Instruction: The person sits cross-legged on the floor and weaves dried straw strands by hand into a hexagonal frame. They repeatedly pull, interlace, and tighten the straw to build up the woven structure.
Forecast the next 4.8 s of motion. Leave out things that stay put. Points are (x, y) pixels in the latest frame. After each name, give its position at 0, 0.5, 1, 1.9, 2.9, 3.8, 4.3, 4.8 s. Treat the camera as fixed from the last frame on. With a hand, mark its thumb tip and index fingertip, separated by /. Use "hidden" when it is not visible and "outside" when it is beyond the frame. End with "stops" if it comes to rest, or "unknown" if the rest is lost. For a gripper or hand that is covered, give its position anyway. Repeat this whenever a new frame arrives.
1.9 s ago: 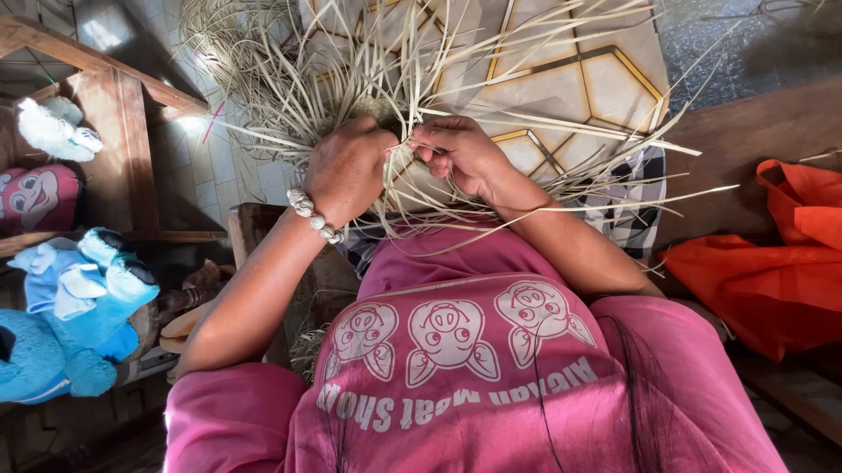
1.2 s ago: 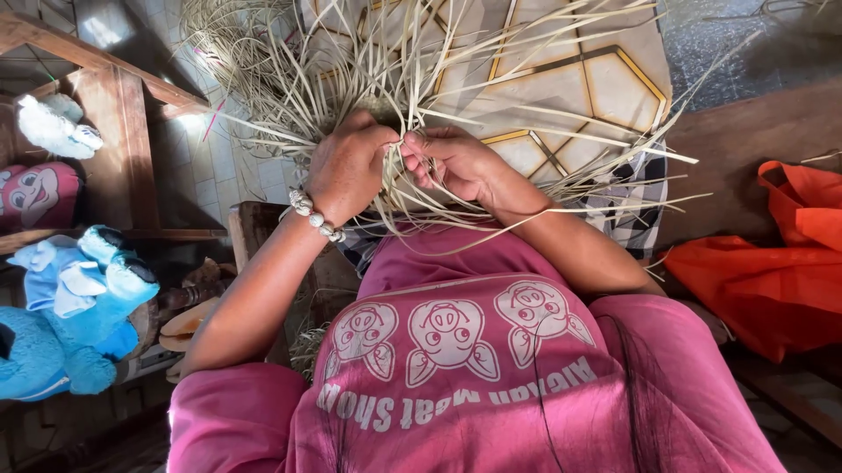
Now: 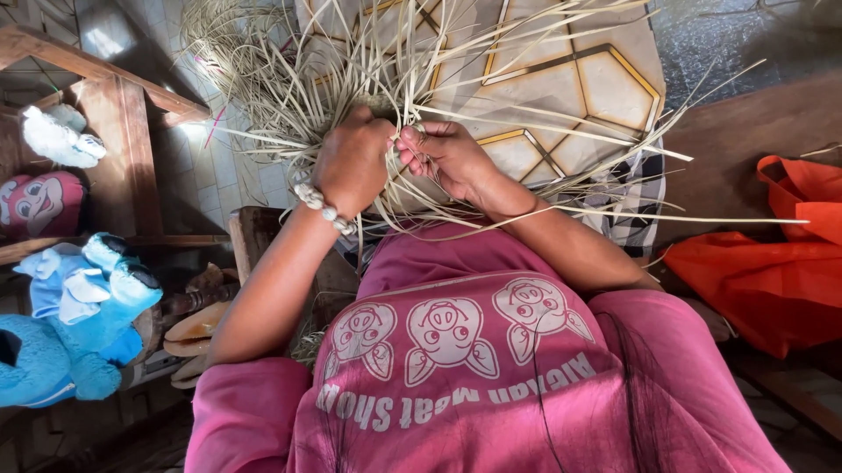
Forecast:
woven straw piece with long loose strands: (395, 139) (395, 139) (399, 139) (391, 143) (393, 143) (395, 144) (391, 150) (384, 153)
left hand: (390, 145)/(391, 144) (381, 138)/(388, 134) (380, 141)/(390, 135) (391, 146)/(392, 154) (389, 141)/(387, 156) (384, 145)/(384, 145) (377, 140)/(392, 142) (364, 140)/(374, 144)
right hand: (403, 129)/(399, 142) (410, 120)/(406, 149) (430, 134)/(432, 140) (399, 125)/(395, 128) (396, 118)/(404, 123) (398, 136)/(394, 131) (397, 137)/(393, 132) (395, 144)/(391, 141)

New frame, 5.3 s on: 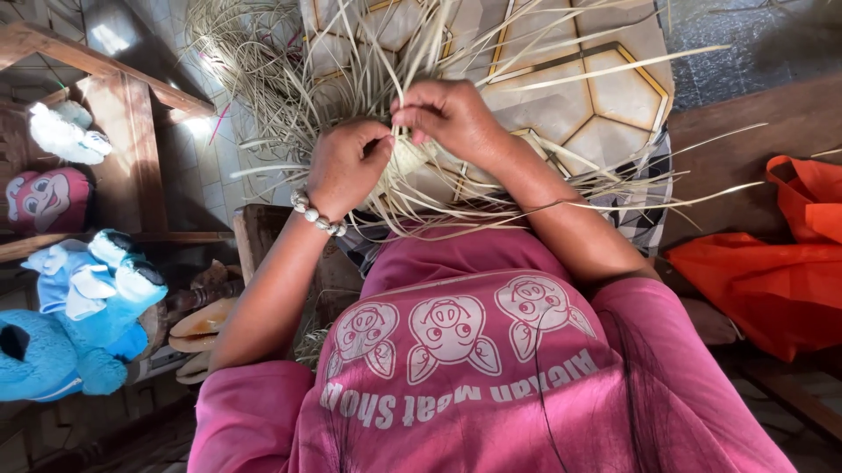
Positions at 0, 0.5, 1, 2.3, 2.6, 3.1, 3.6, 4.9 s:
left hand: (389, 138)/(394, 149) (373, 142)/(373, 150) (379, 145)/(380, 155) (403, 137)/(395, 154) (394, 149)/(391, 165) (401, 149)/(405, 150) (399, 145)/(400, 150) (396, 142)/(404, 144)
right hand: (395, 120)/(393, 116) (417, 134)/(414, 143) (415, 114)/(436, 124) (398, 136)/(394, 119) (418, 63)/(418, 67) (403, 147)/(403, 139) (404, 131)/(403, 123) (436, 126)/(440, 119)

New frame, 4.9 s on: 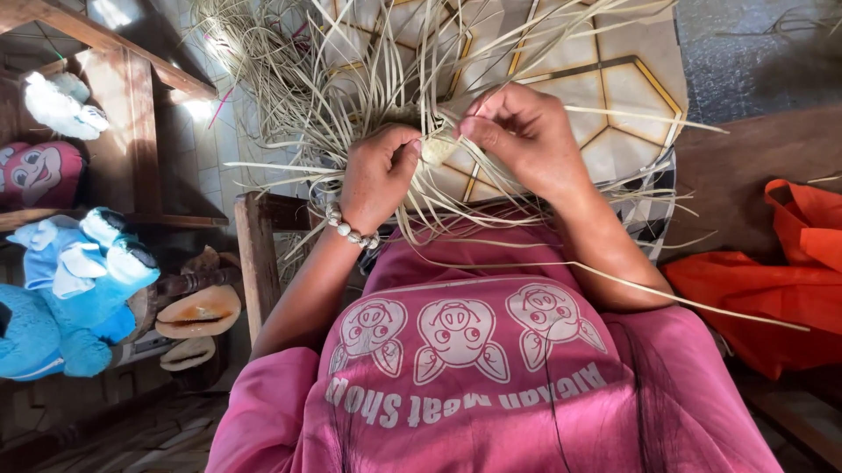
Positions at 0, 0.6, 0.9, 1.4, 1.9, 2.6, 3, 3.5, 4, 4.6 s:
woven straw piece with long loose strands: (428, 143) (425, 148) (423, 151) (433, 147) (435, 148) (438, 149) (432, 149) (440, 141) (465, 112) (472, 114)
left hand: (414, 138)/(421, 141) (415, 142)/(418, 120) (416, 144)/(422, 138) (418, 148)/(419, 147) (424, 147)/(426, 137) (429, 151)/(428, 142) (423, 147)/(422, 143) (433, 143)/(424, 149) (470, 89)/(463, 98) (471, 103)/(460, 109)
right hand: (459, 125)/(464, 118) (432, 149)/(429, 144) (423, 170)/(423, 174) (460, 88)/(453, 85) (426, 121)/(440, 129) (476, 139)/(479, 133) (434, 162)/(433, 176) (484, 95)/(490, 90) (474, 87)/(484, 84) (530, 20)/(557, 35)

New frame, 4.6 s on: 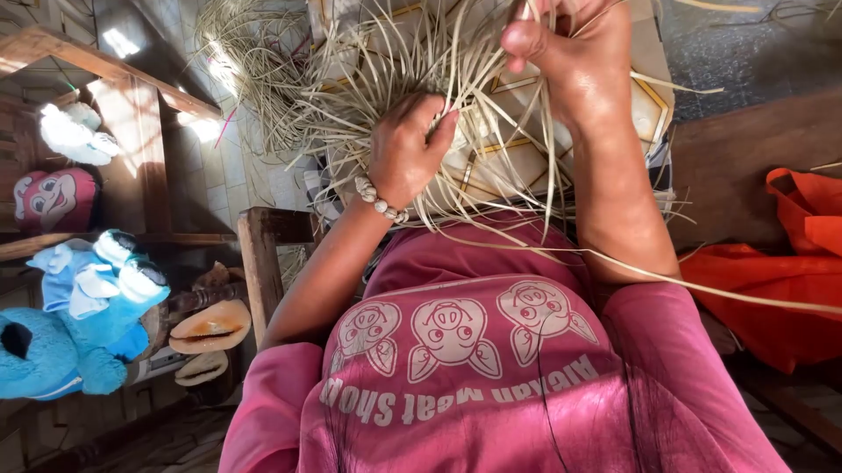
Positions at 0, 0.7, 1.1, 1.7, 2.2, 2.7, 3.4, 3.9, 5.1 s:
woven straw piece with long loose strands: (453, 121) (445, 125) (431, 124) (418, 121) (409, 128) stops
left hand: (454, 111)/(444, 117) (452, 119)/(443, 112) (408, 107)/(418, 105) (409, 118)/(407, 116) (397, 124)/(402, 121) (401, 118)/(383, 131) (412, 124)/(408, 101) (406, 117)/(407, 104) (413, 115)/(403, 115)
right hand: (496, 28)/(525, 42) (448, 161)/(452, 155) (434, 160)/(443, 161) (429, 135)/(442, 145) (414, 144)/(410, 152) (410, 108)/(406, 95) (421, 108)/(438, 104) (404, 126)/(439, 154) (401, 114)/(384, 92)

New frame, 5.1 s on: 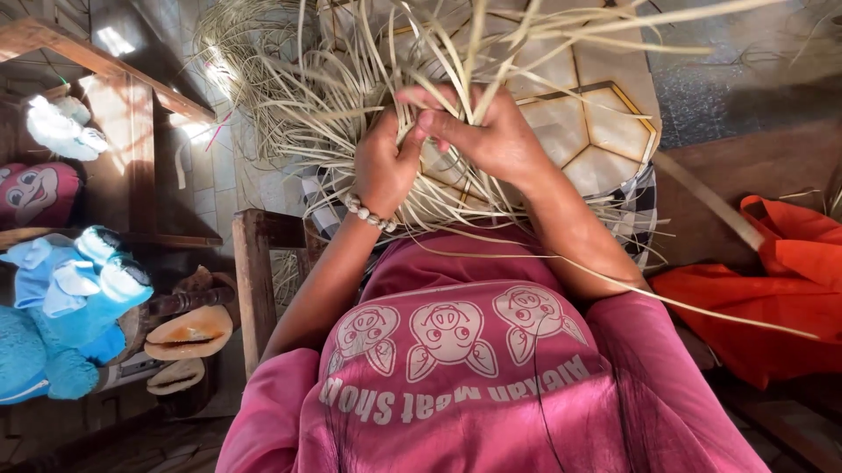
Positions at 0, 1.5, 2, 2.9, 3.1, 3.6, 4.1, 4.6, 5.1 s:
woven straw piece with long loose strands: (424, 130) (416, 124) (421, 120) (431, 123) (431, 120) (429, 113) (434, 106) (430, 96) (440, 98)
left hand: (424, 124)/(414, 124) (406, 108)/(408, 102) (411, 121)/(407, 117) (423, 120)/(418, 115) (423, 135)/(418, 135) (425, 120)/(421, 114) (426, 120)/(411, 148) (418, 95)/(415, 104) (429, 90)/(425, 99)
right hand: (420, 120)/(403, 98) (419, 151)/(425, 131) (431, 124)/(446, 118) (448, 136)/(464, 122) (430, 147)/(447, 123) (430, 126)/(434, 109) (446, 101)/(453, 101) (498, 174)/(523, 106) (435, 137)/(454, 103)

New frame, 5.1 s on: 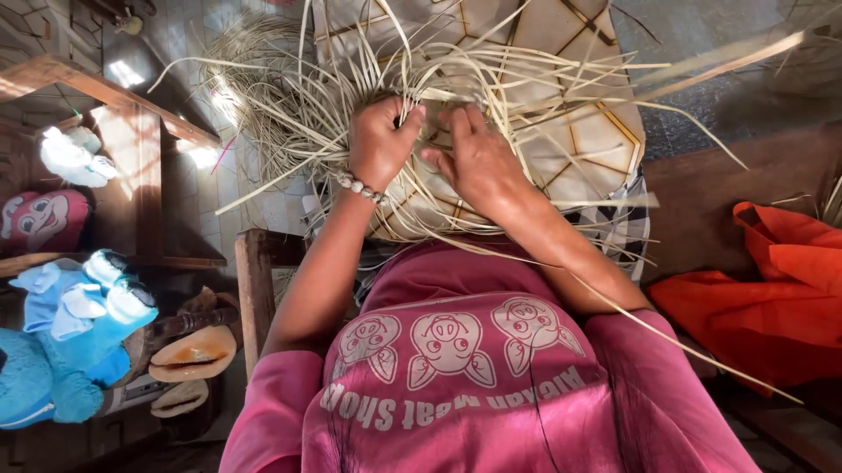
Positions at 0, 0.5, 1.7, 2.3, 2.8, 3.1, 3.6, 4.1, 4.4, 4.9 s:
woven straw piece with long loose strands: (428, 118) (386, 169) (383, 146) (379, 151) (396, 145) (404, 143) (399, 146) (379, 139) (385, 138) (394, 136)
left hand: (417, 110)/(414, 120) (309, 15)/(312, 16) (381, 154)/(387, 152) (351, 161)/(354, 171) (392, 142)/(391, 144) (392, 147)/(390, 150) (394, 149)/(392, 152) (386, 131)/(383, 121) (391, 129)/(388, 123) (400, 129)/(387, 121)
right hand: (423, 155)/(441, 123) (442, 191)/(441, 174) (405, 132)/(370, 89) (398, 143)/(371, 100) (408, 137)/(385, 101) (428, 121)/(431, 125) (416, 175)/(415, 166) (407, 136)/(391, 130) (395, 125)/(381, 117) (402, 124)/(408, 121)

